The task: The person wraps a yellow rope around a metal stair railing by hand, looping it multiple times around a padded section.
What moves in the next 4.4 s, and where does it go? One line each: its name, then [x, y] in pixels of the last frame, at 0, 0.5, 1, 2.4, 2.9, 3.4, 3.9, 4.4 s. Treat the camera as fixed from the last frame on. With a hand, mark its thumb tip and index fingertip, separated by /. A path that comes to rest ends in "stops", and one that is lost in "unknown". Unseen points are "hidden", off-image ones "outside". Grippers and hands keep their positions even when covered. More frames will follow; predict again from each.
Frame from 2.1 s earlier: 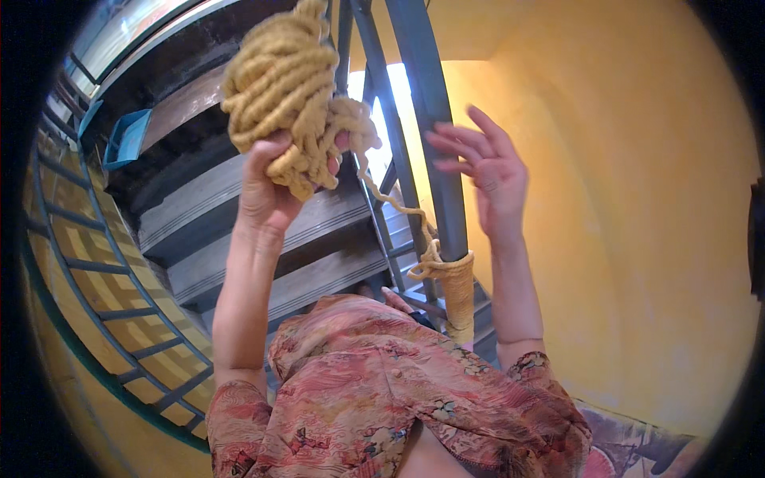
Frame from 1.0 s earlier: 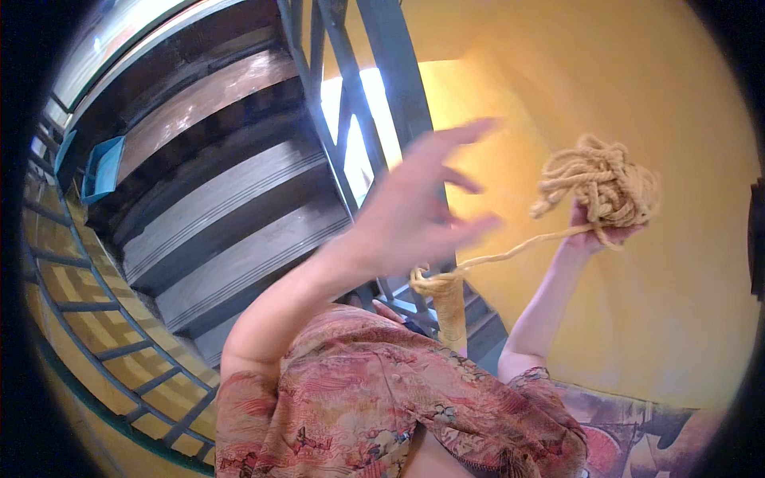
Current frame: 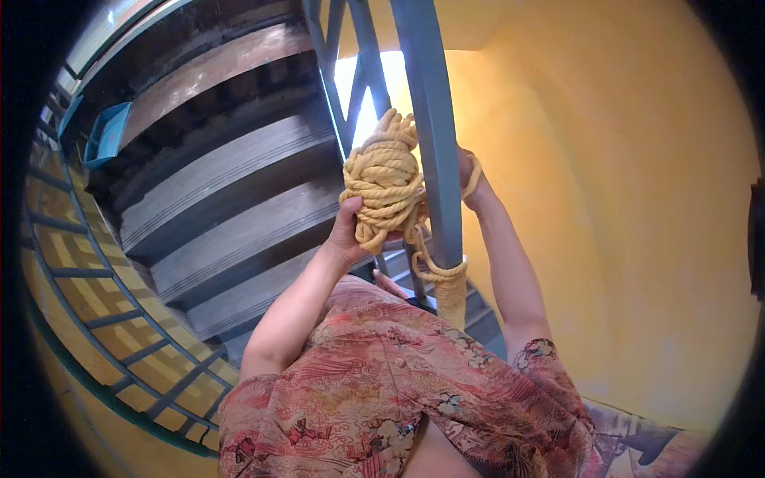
yellow rope: [385, 179] [380, 184] [77, 212] [478, 121] [523, 180] [503, 165] [381, 173] [348, 171]
left hand: [361, 191]/[394, 178] [343, 179]/[382, 164] [74, 241]/[87, 199] [487, 140]/[485, 112] [522, 214]/[503, 138] [483, 208]/[468, 141] [369, 188]/[387, 175] [314, 176]/[350, 159]
right hand: [444, 144]/[429, 156] [417, 136]/[387, 138] [454, 199]/[448, 178] [457, 213]/[461, 207] [554, 211]/[520, 159] [527, 179]/[511, 154] [436, 166]/[418, 161] [412, 144]/[373, 159]

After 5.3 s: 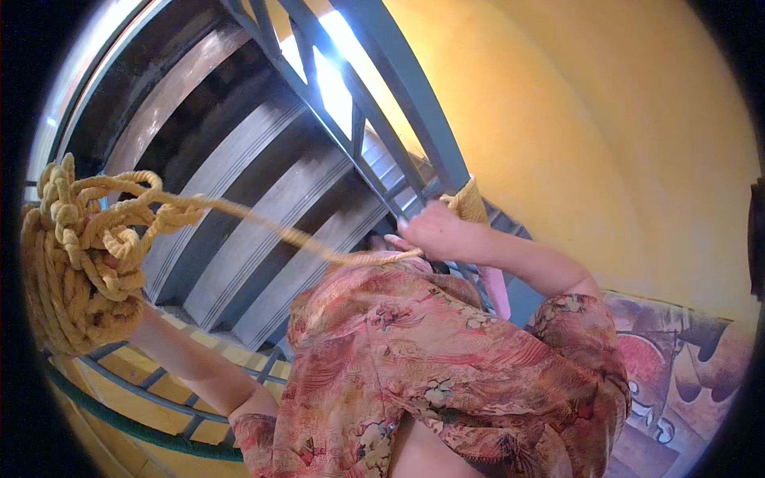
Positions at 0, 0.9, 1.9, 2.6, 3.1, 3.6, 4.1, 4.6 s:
yellow rope: [86, 257] [460, 48] [341, 142] [366, 144] [463, 133] [421, 202] [416, 206] [388, 236]
left hand: [66, 274]/[67, 228] [441, 69]/[416, 13] [353, 149]/[333, 132] [374, 145]/[337, 119] [393, 201]/[393, 198] [429, 206]/[416, 197] [427, 201]/[410, 201] [379, 245]/[372, 220]
right hand: [410, 230]/[409, 214] [522, 64]/[453, 32] [372, 122]/[363, 131] [388, 116]/[371, 127] [466, 136]/[458, 137] [444, 172]/[426, 184] [444, 164]/[432, 177] [421, 227]/[416, 225]

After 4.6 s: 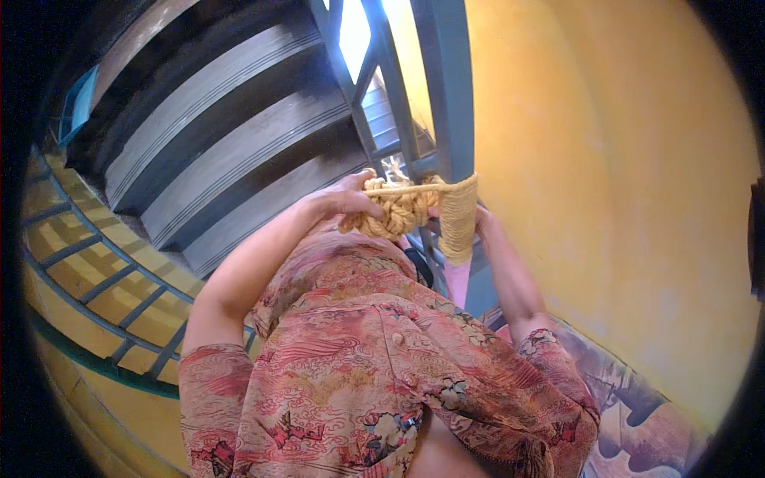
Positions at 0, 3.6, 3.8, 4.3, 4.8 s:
yellow rope: [392, 206] [510, 147] [442, 150] [374, 167] [428, 162]
left hand: [383, 213]/[380, 183] [426, 148]/[423, 151] [257, 99]/[259, 93] unknown
right hand: [430, 208]/[424, 204] [716, 304]/[728, 275] [555, 226]/[547, 214] [452, 167]/[443, 169] [581, 172]/[574, 159]

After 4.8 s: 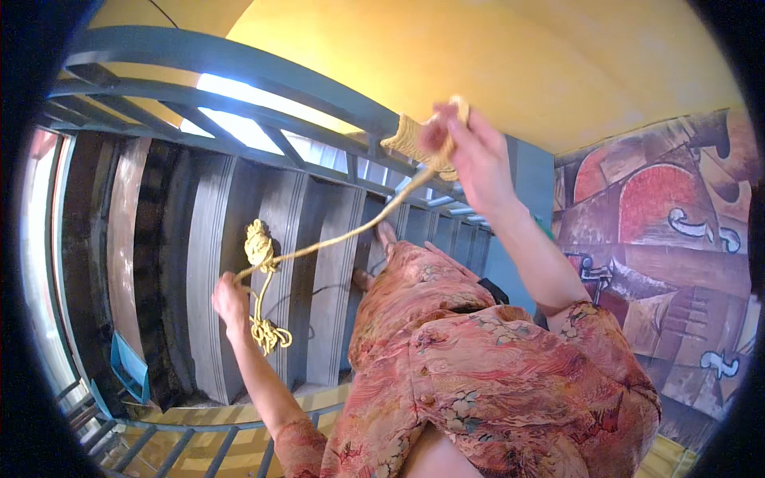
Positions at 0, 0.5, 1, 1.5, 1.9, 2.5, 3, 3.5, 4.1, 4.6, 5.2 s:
yellow rope: [353, 233] [333, 150] [316, 75] [303, 155] [307, 165] [398, 152] [419, 139] [405, 160] [399, 148] [379, 142] [378, 174]
left hand: [234, 276]/[233, 276] [84, 266]/[100, 253] [221, 73]/[226, 79] [305, 61]/[299, 55] [318, 63]/[314, 54] [323, 59]/[316, 65] [329, 55]/[319, 63] [349, 28]/[335, 30] [394, 172]/[382, 166] [327, 160]/[310, 151] [314, 42]/[313, 41]
right hand: [456, 114]/[439, 109] [436, 53]/[432, 52] [389, 156]/[381, 125] [362, 168]/[373, 145] [378, 165]/[379, 161] [405, 161]/[402, 148] [380, 174]/[389, 166] [391, 194]/[397, 207] [414, 134]/[418, 126] [416, 115]/[411, 114] [404, 154]/[400, 133]

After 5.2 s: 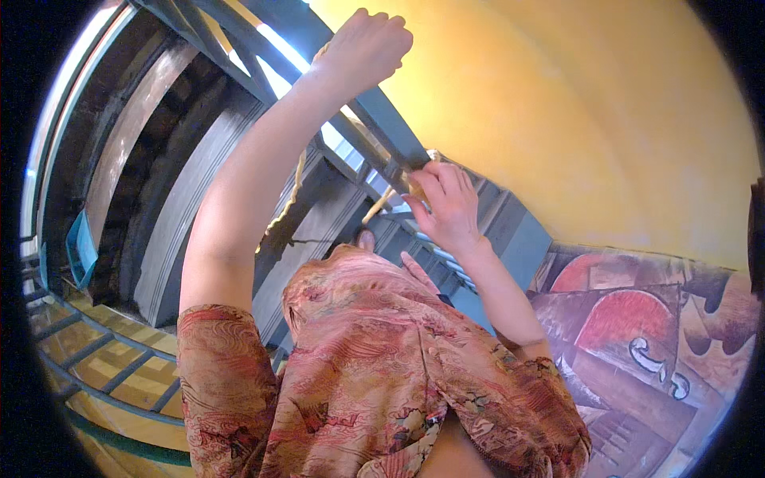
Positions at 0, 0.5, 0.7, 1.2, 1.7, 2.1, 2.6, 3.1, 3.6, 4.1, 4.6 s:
yellow rope: [385, 201] [384, 212] [384, 214] [408, 191] [405, 185] [396, 188] [422, 158] [390, 195] [412, 170] [441, 145] [452, 152]
left hand: [389, 47]/[389, 46] [406, 54]/[406, 56] [405, 54]/[409, 56] [418, 52]/[423, 53] [407, 56]/[411, 55] [399, 64]/[384, 61] [387, 55]/[382, 49] [386, 58]/[380, 49] [412, 70]/[399, 59] [414, 98]/[392, 75] [417, 160]/[420, 129]
right hand: [417, 193]/[423, 174] [406, 250]/[399, 242] [391, 258]/[388, 250] [427, 215]/[422, 202] [429, 187]/[427, 172] [426, 171]/[417, 155] [412, 192]/[395, 176] [377, 215]/[368, 214] [474, 109]/[452, 136] [714, 99]/[665, 33] [583, 3]/[578, 17]

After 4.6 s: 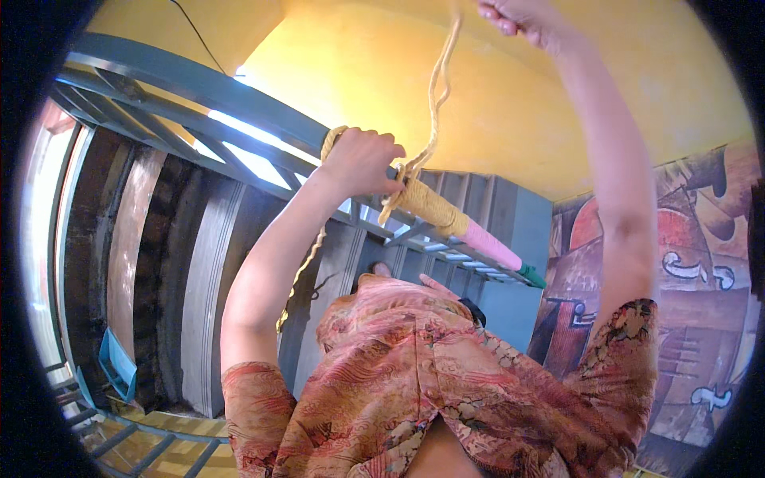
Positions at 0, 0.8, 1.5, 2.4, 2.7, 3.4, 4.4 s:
yellow rope: [416, 165] [381, 191] [392, 202] [380, 194] [380, 195] [387, 195] [397, 198]
left hand: [392, 183]/[384, 157] [358, 176]/[372, 157] [334, 136]/[343, 126] [375, 198]/[385, 197] [386, 198]/[391, 193] [385, 201]/[390, 202] [410, 219]/[396, 214]
right hand: outside/[465, 1] [401, 184]/[393, 165] [400, 207]/[400, 187] [398, 159]/[386, 138] [421, 172]/[415, 159] [402, 167]/[401, 169] [415, 205]/[424, 207]

